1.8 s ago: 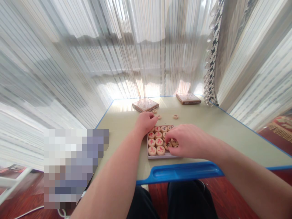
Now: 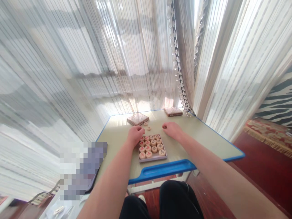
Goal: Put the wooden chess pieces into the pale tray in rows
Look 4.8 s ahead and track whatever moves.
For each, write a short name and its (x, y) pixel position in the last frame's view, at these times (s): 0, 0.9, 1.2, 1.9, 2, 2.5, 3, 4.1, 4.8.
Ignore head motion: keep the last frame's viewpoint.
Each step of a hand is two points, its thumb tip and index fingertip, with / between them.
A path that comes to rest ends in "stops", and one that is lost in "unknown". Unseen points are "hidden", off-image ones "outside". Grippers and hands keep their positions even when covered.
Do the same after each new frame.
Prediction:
round wooden chess piece: (163, 127) (152, 149) (152, 150) (155, 150) (155, 149) (157, 154) stops
round wooden chess piece: (149, 129) (149, 129) (149, 129) (149, 129) (149, 129) (148, 127) (148, 126) (158, 138) (155, 148)
left hand: (143, 131)/(144, 134) (145, 131)/(145, 135) (145, 131)/(146, 135) (147, 127)/(150, 124) (149, 127)/(152, 127) (147, 131)/(146, 132) (150, 129)/(147, 124) (156, 134)/(156, 136) (135, 122)/(136, 130)
right hand: (164, 128)/(161, 127) (155, 149)/(152, 150) (155, 149)/(153, 150) (156, 148)/(154, 147) (157, 147)/(154, 146) (159, 143)/(158, 145) (161, 137)/(158, 132) (160, 142)/(159, 137) (158, 158)/(154, 152)

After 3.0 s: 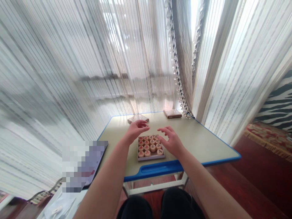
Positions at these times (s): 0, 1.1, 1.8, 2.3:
round wooden chess piece: (147, 126) (157, 137) (153, 147) (153, 147)
left hand: (149, 129)/(147, 124) (154, 133)/(155, 136) (135, 122)/(136, 130) (136, 124)/(137, 131)
right hand: (159, 136)/(157, 132) (158, 141)/(157, 136) (156, 156)/(152, 150) (156, 155)/(152, 150)

